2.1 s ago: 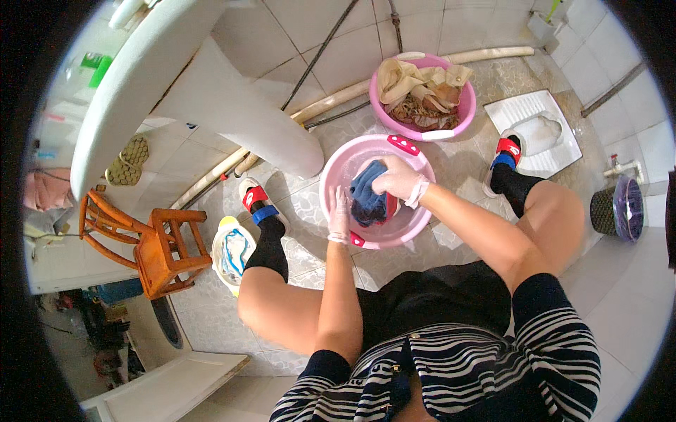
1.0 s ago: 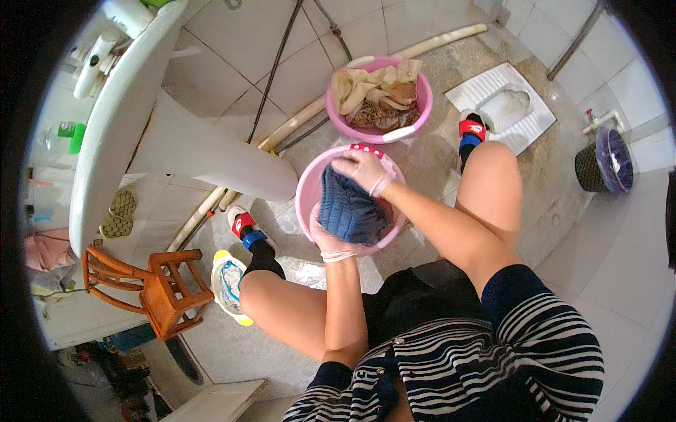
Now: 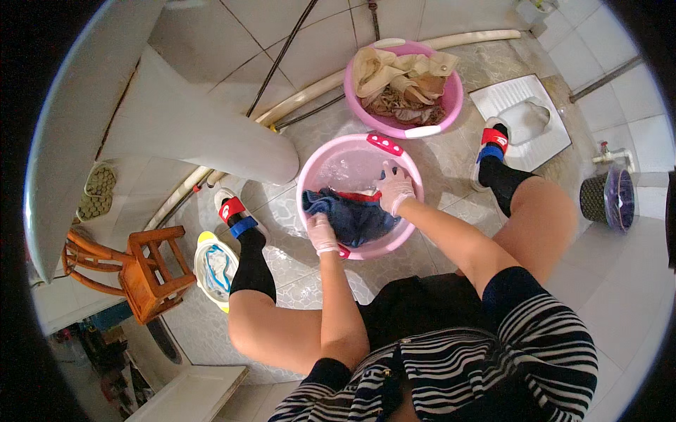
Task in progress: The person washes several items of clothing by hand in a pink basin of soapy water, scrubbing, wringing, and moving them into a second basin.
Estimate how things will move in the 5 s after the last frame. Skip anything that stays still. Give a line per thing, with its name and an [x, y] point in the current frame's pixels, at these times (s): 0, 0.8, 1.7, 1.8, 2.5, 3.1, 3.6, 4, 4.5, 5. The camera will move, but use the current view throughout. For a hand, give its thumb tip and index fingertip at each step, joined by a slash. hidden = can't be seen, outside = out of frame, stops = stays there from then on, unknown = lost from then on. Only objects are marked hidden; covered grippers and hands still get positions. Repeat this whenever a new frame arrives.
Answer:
blue shorts with red and white stripes: [353, 215] [362, 202] [382, 201] [374, 204] [378, 207] [369, 203] [367, 210] [363, 203] [383, 204] [368, 215]
translucent disposable glove: [321, 232] [342, 235] [360, 212] [351, 213] [349, 217] [353, 216] [341, 234] [354, 224] [366, 230] [338, 222]
left hand: [325, 211]/[323, 205] [330, 221]/[336, 214] [368, 189]/[371, 187] [359, 187]/[365, 185] [349, 198]/[348, 191] [361, 198]/[352, 194] [338, 198]/[353, 189] [369, 210]/[347, 200] [384, 225]/[372, 209] [354, 214]/[338, 186]
right hand: [393, 198]/[385, 187] [334, 227]/[340, 221] [381, 179]/[382, 174] [373, 184]/[372, 177] [378, 178]/[380, 168] [382, 195]/[382, 191] [336, 198]/[340, 202] [381, 200]/[382, 182] [359, 198]/[360, 189] [378, 206]/[361, 201]

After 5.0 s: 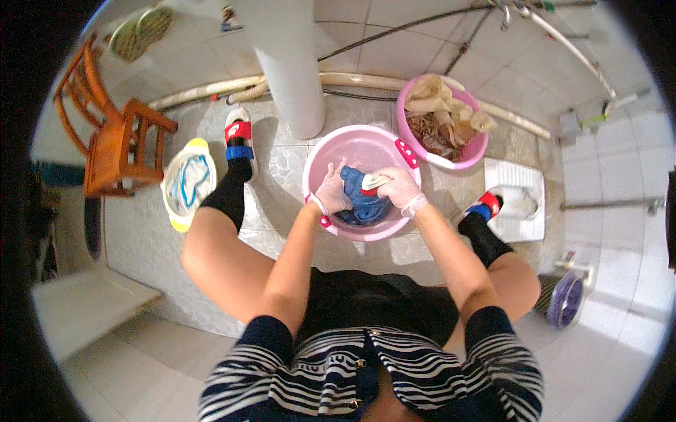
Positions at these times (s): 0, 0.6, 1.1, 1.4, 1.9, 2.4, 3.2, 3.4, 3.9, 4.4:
blue shorts with red and white stripes: [363, 197] [377, 179] [363, 197] [352, 185] [367, 185] [393, 168] [400, 169] [354, 181] [349, 164] [366, 146]
translucent disposable glove: [331, 192] [361, 192] [330, 202] [335, 211] [324, 195] [345, 183] [343, 181] [324, 228] [291, 146] [325, 155]
left hand: [347, 193]/[348, 161] [383, 192]/[379, 187] [344, 221]/[340, 208] [342, 211]/[338, 206] [342, 190]/[334, 183] [405, 193]/[389, 132] [385, 177]/[375, 95] [336, 208]/[342, 140] [297, 117]/[302, 113] [334, 118]/[341, 112]
right hand: [380, 193]/[367, 181] [395, 193]/[396, 147] [389, 205]/[385, 192] [370, 204]/[365, 192] [391, 185]/[384, 176] [407, 155]/[402, 130] [420, 180]/[392, 190] [417, 180]/[399, 161] [394, 184]/[384, 175] [367, 190]/[384, 173]

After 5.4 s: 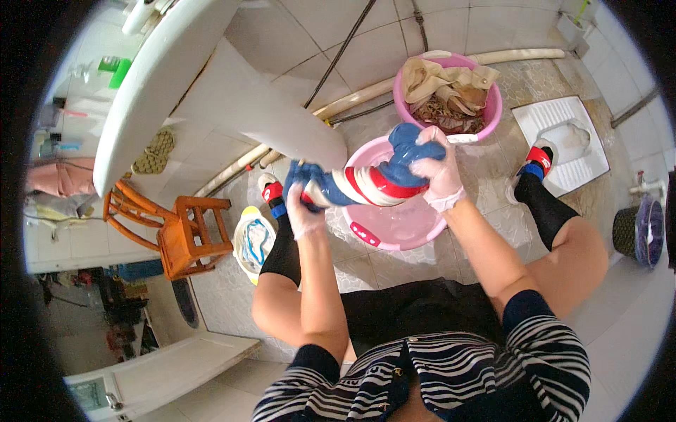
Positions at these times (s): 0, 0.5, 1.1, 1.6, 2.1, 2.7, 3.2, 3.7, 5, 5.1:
blue shorts with red and white stripes: [364, 181] [369, 160] [355, 149] [357, 142] [380, 233] [351, 180] [378, 181] [360, 165] [343, 183] [345, 178]
translucent disposable glove: [304, 213] [336, 187] [326, 195] [314, 179] [328, 256] [310, 179] [345, 176] [331, 181] [306, 174] [312, 171]
left hand: [295, 186]/[297, 167] [343, 160]/[327, 142] [311, 165]/[319, 152] [322, 156]/[313, 121] [366, 258]/[346, 228] [318, 140]/[318, 133] [359, 147]/[357, 139] [324, 145]/[324, 133] [299, 129]/[343, 126] [309, 126]/[344, 129]
right hand: [415, 169]/[418, 150] [397, 215]/[393, 213] [389, 228]/[373, 193] [396, 163]/[375, 182] [395, 183]/[383, 183] [412, 263]/[408, 257] [410, 257]/[408, 250] [382, 256]/[363, 221] [392, 267]/[374, 263] [388, 262]/[374, 256]

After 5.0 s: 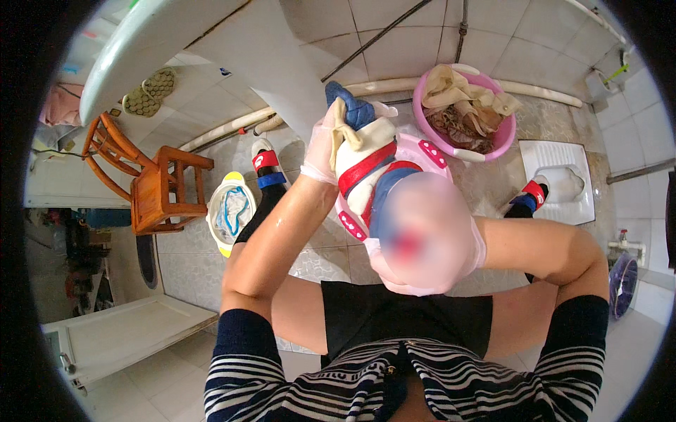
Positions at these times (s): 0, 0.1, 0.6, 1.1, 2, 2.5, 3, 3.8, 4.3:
blue shorts with red and white stripes: [370, 169] [370, 164] [362, 199] [466, 121] [451, 120] stops
translucent disposable glove: [322, 148] [328, 147] [338, 179] [408, 104] [401, 213] [421, 226] [482, 188] [482, 190] [476, 191]
left hand: [331, 98]/[376, 109] [342, 99]/[373, 113] [358, 154]/[367, 161] [413, 95]/[399, 79] [371, 180]/[417, 164] [409, 213]/[459, 189] [422, 229]/[424, 225] [423, 222]/[426, 201] [431, 211]/[430, 199]
right hand: [408, 269]/[396, 263] [399, 262]/[390, 254] [399, 249]/[397, 241] [488, 122]/[496, 115] [441, 163]/[423, 170] [460, 173]/[462, 177] [497, 161]/[490, 166] [505, 153]/[502, 157] [500, 156]/[496, 162]

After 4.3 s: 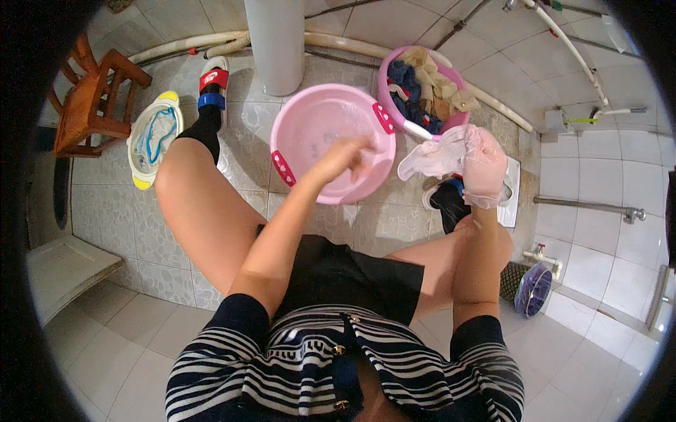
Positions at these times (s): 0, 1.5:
translucent disposable glove: [434, 156] [376, 144]
left hand: [376, 167]/[376, 157] [365, 138]/[367, 137]
right hand: [468, 132]/[460, 137] [379, 151]/[374, 146]

